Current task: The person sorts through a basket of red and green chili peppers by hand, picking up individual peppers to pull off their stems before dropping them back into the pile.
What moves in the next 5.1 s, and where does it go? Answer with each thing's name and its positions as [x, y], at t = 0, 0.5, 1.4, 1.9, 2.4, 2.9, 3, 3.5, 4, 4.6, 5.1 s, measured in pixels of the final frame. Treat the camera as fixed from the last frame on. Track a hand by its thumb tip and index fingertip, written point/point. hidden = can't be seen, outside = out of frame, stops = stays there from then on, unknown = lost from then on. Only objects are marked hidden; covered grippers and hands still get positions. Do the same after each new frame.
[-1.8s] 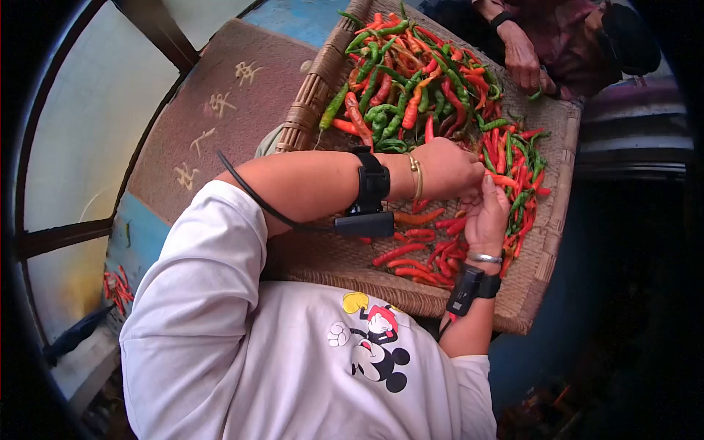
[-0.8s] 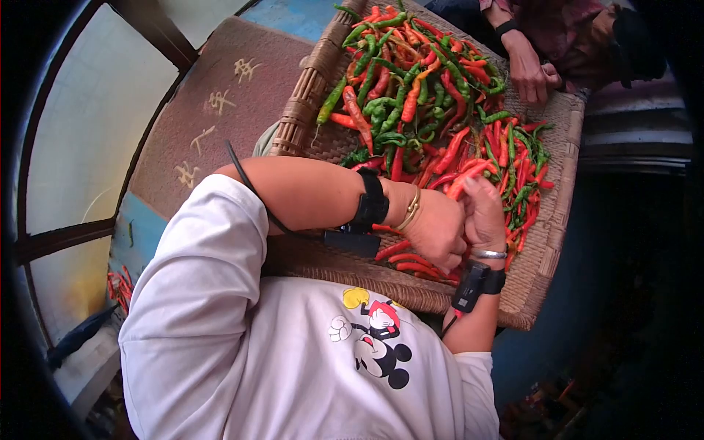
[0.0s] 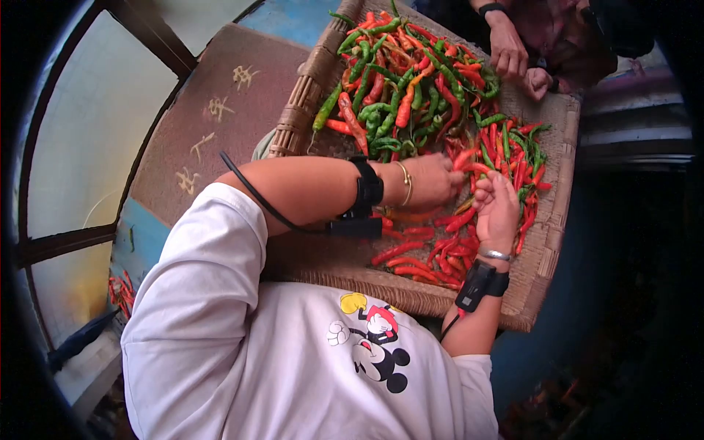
curved green chili pepper: hidden hidden hidden hidden hidden [451, 188] [452, 189] [500, 176] hidden hidden hidden
left hand: [438, 199]/[448, 189] [449, 149]/[456, 140] [471, 166]/[473, 160] [412, 188]/[423, 174] [439, 191]/[445, 184] [477, 167]/[477, 170] [475, 169]/[475, 173] [464, 166]/[458, 172] [465, 148]/[462, 148] [441, 156]/[452, 144] [443, 148]/[443, 142]
right hand: [501, 177]/[492, 174] [493, 176]/[484, 175] [469, 176]/[462, 175] [498, 175]/[489, 166] [482, 175]/[474, 168] [487, 172]/[475, 164] [485, 172]/[474, 169] [523, 179]/[514, 175] [446, 182]/[438, 190] [501, 175]/[490, 164] [496, 174]/[487, 167]

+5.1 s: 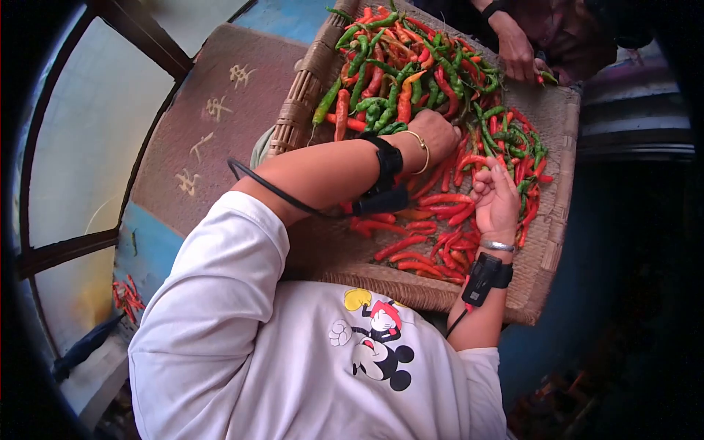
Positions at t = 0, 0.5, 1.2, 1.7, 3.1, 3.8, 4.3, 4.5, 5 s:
left hand: [444, 141]/[444, 135] [465, 171]/[463, 161] [450, 101]/[465, 85] [447, 106]/[456, 96] [480, 157]/[479, 159] [442, 124]/[452, 118] [465, 151]/[473, 142] [479, 143]/[483, 138] [471, 151]/[475, 150]
right hand: [498, 166]/[489, 159] [479, 164]/[474, 160] [534, 177]/[533, 164] [511, 169]/[506, 160] [500, 161]/[489, 154] [536, 184]/[526, 174] [502, 166]/[491, 158] [501, 163]/[484, 155] [528, 171]/[518, 166]

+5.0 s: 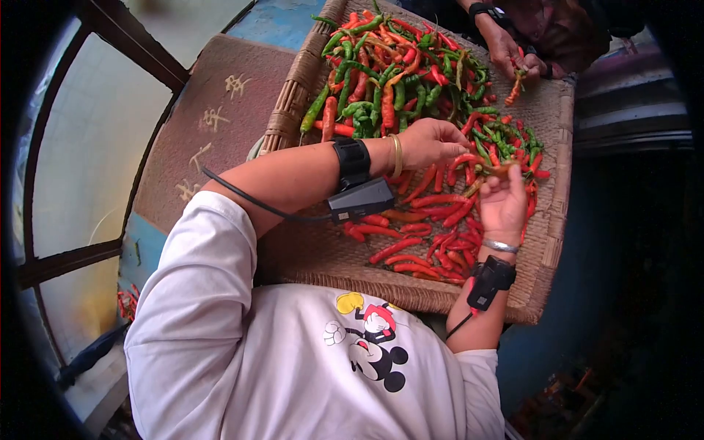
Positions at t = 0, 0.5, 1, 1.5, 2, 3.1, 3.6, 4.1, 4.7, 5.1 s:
long red chili pepper: hidden hidden hidden hidden hidden hidden hidden hidden [430, 171] [453, 156]
left hand: [460, 150]/[464, 149] [450, 153]/[450, 137] [469, 187]/[472, 186] [423, 179]/[425, 173] [400, 163]/[412, 146] [431, 128]/[428, 122] [408, 153]/[414, 149] [399, 156]/[406, 154] [427, 152]/[440, 146] [429, 132]/[434, 120]
right hand: [519, 167]/[509, 162] [522, 172]/[514, 163] [478, 167]/[470, 156] [477, 172]/[473, 160] [537, 180]/[529, 153] [493, 162]/[476, 153] [464, 168]/[450, 160] [464, 168]/[455, 162] [443, 171]/[436, 163] [461, 171]/[455, 168]

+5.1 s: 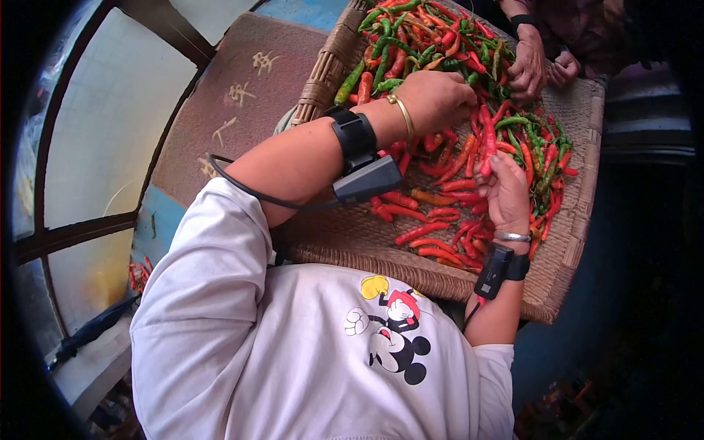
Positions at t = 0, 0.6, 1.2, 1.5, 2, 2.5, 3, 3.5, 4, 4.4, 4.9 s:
wavy green chili pepper: hidden hidden hidden hidden hidden hidden [505, 114] [501, 130] [527, 149] stops
short light green chili pepper: hidden hidden hidden hidden hidden hidden hidden hidden [473, 120] [473, 120] [475, 101]
left hand: [467, 114]/[472, 103] [454, 106]/[459, 99] [469, 101]/[472, 90] [471, 104]/[470, 98] [482, 150]/[489, 134] [487, 114]/[487, 110] [485, 108]/[487, 103] [494, 136]/[494, 127] [451, 123]/[452, 114] [453, 132]/[450, 124] [463, 116]/[457, 106]
right hand: [496, 157]/[489, 153] [524, 154]/[520, 145] [514, 152]/[507, 144] [514, 153]/[505, 147] [509, 150]/[502, 141] [529, 155]/[517, 149] [537, 157]/[525, 148] [481, 153]/[476, 144] [552, 167]/[548, 158] [490, 148]/[484, 145] [458, 150]/[461, 151]

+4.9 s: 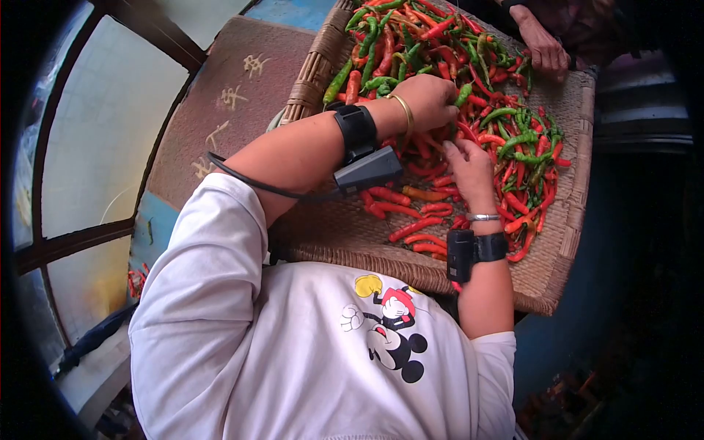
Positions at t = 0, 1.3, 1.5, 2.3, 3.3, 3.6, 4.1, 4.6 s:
short light green chili pepper: [463, 95] [489, 135] [481, 142] hidden hidden hidden hidden hidden
left hand: [452, 111]/[446, 101] [472, 136]/[478, 129] [471, 119]/[474, 113] [439, 95]/[439, 93] [433, 107]/[435, 99] [431, 138]/[433, 123] [423, 154]/[432, 127] [447, 132]/[455, 114]
right hand: [448, 145]/[451, 146] [507, 131]/[494, 129] [506, 136]/[496, 136] [506, 138]/[497, 132] [517, 137]/[509, 128] [501, 136]/[492, 128] [457, 147]/[462, 129] [484, 147]/[488, 139]

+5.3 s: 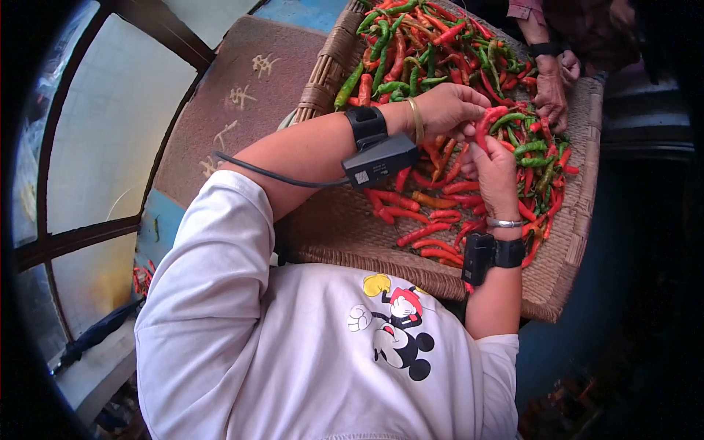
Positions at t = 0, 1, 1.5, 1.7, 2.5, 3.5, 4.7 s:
orange chili pepper: hidden [457, 153] [460, 138] [480, 141] [550, 129] stops
bunch of red and dark green chili peppers: hidden hidden hidden hidden hidden [502, 107] [469, 133]
left hand: [484, 112]/[489, 111] [456, 136]/[463, 136] [459, 107]/[468, 105] [452, 111]/[461, 106] [465, 124]/[473, 120] [530, 74]/[522, 70] [485, 104]/[480, 105]
right hand: [470, 143]/[466, 136] [470, 148]/[465, 144] [460, 157]/[469, 158] [497, 152]/[493, 156] [527, 141]/[519, 131] [516, 157]/[514, 157] [527, 138]/[540, 127]

